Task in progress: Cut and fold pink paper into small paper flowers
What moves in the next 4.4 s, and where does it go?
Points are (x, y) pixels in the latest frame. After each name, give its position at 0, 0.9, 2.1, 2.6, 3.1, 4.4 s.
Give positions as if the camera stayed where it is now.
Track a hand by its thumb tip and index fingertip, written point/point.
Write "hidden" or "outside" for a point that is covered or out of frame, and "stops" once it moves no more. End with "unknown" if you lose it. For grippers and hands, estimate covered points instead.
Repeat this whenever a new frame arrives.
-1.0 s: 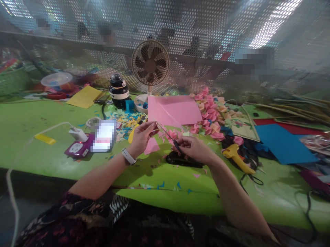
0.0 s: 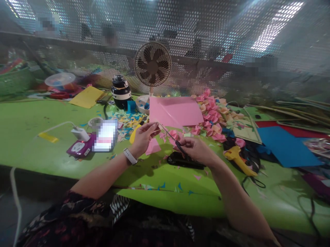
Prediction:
small pink paper piece: (158, 125) (157, 123) (159, 124) (159, 125) (160, 125) (164, 133)
left hand: (158, 124)/(157, 124) (157, 122)/(157, 124) (160, 125)/(159, 127) (160, 125)/(160, 127) (161, 126)/(160, 127) (165, 133)/(162, 135)

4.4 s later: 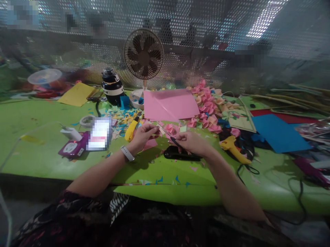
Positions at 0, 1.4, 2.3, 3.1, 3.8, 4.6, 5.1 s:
small pink paper piece: (159, 128) (152, 119) stops
left hand: (160, 127)/(157, 130) (153, 118)/(151, 121) (152, 117)/(150, 120) (153, 118)/(151, 121) stops

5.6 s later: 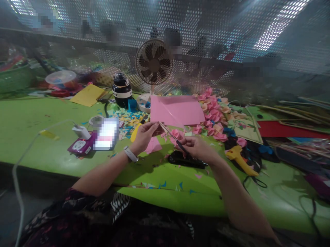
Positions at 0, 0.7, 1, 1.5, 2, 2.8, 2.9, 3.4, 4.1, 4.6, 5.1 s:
black-handled scissors: (177, 141) (177, 140) (177, 140) (177, 140) (177, 140) (177, 141) (177, 141) (191, 134) (198, 137) (193, 139) (193, 139)
small pink paper piece: (160, 123) (161, 123) (161, 124) (161, 124) (162, 126) (162, 127) (162, 127) (162, 136) (160, 134) stops
left hand: (160, 123)/(161, 124) (161, 123)/(159, 126) (162, 124)/(160, 126) (161, 124)/(160, 126) (163, 126)/(160, 127) (163, 127)/(161, 128) (162, 127)/(160, 127) (164, 138)/(160, 140) (160, 133)/(158, 136) stops
right hand: (172, 147)/(180, 150) (173, 145)/(181, 147) (173, 146)/(180, 147) (173, 147)/(180, 148) (173, 146)/(181, 148) (173, 146)/(181, 148) (175, 146)/(182, 147) (191, 137)/(195, 141) (202, 138)/(205, 142) (194, 136)/(187, 133) (196, 132)/(190, 132)

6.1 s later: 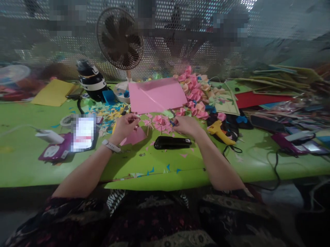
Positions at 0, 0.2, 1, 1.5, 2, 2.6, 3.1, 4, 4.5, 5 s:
small pink paper piece: (140, 119) (141, 120) (155, 126) (154, 127) (161, 123) (158, 119) (155, 122) (154, 139) (156, 140) (155, 121)
blue-handled needle tool: hidden hidden hidden hidden (178, 111) (172, 121) (166, 127) (172, 134) (174, 133) (175, 119)
left hand: (140, 119)/(139, 120) (142, 120)/(140, 121) (155, 130)/(154, 131) (152, 129)/(153, 130) (161, 124)/(159, 123) (159, 121)/(157, 120) (152, 120)/(155, 122) (157, 132)/(154, 143) (153, 127)/(156, 142) (153, 122)/(151, 128)
right hand: (175, 128)/(176, 126) (175, 126)/(175, 126) (184, 119)/(185, 120) (185, 114)/(185, 117) (171, 114)/(173, 120) (167, 123)/(165, 122) (166, 123)/(159, 122) (161, 146)/(160, 144) (162, 146)/(162, 144) (162, 126)/(161, 122)

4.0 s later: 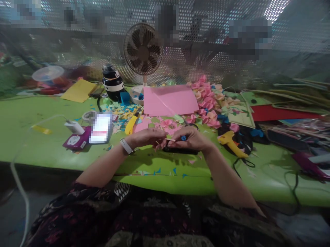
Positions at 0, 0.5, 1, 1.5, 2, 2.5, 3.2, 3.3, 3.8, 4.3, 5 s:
small pink paper piece: (165, 141) (167, 142) (167, 124) (171, 127) (171, 128) (166, 123) (168, 125) (167, 125) (162, 121) stops
blue-handled needle tool: (183, 138) (185, 137) (187, 124) (185, 122) (186, 121) (176, 122) (174, 124) (174, 125) (172, 127) (170, 128) (169, 126)
left hand: (168, 134)/(164, 144) (166, 129)/(166, 144) (165, 125)/(163, 130) (170, 129)/(171, 131) (170, 130)/(171, 131) (166, 123)/(167, 123) (167, 126)/(167, 128) (167, 127)/(167, 129) (161, 120)/(160, 125) (160, 119)/(159, 122) (161, 120)/(161, 120)
right hand: (171, 148)/(170, 146) (172, 148)/(172, 146) (174, 130)/(173, 125) (171, 123)/(172, 125) (173, 121)/(175, 124) (170, 124)/(171, 129) (169, 126)/(174, 135) (169, 126)/(174, 135) (165, 129)/(164, 126) (165, 131)/(161, 124) (168, 126)/(163, 127)

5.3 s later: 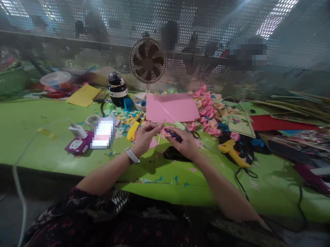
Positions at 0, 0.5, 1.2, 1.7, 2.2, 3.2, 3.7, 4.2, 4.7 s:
small pink paper piece: (163, 127) (164, 128) (164, 127) (165, 128) (165, 128) (157, 121) (164, 133) (168, 137) (172, 134)
blue-handled needle tool: (172, 134) (172, 133) (172, 133) (172, 133) (172, 133) (172, 136) (181, 132) (178, 138) (183, 131)
left hand: (164, 126)/(160, 131) (164, 127)/(163, 128) (165, 128)/(162, 129) (165, 129)/(163, 129) (166, 129)/(163, 129) (158, 120)/(155, 123) (166, 131)/(162, 136) (167, 135)/(165, 138) (170, 136)/(170, 135)
right hand: (167, 136)/(165, 132) (170, 134)/(165, 135) (169, 135)/(165, 132) (170, 134)/(165, 132) (170, 134)/(165, 132) (168, 136)/(166, 135) (174, 134)/(173, 136) (167, 142)/(167, 142) (174, 130)/(174, 133)

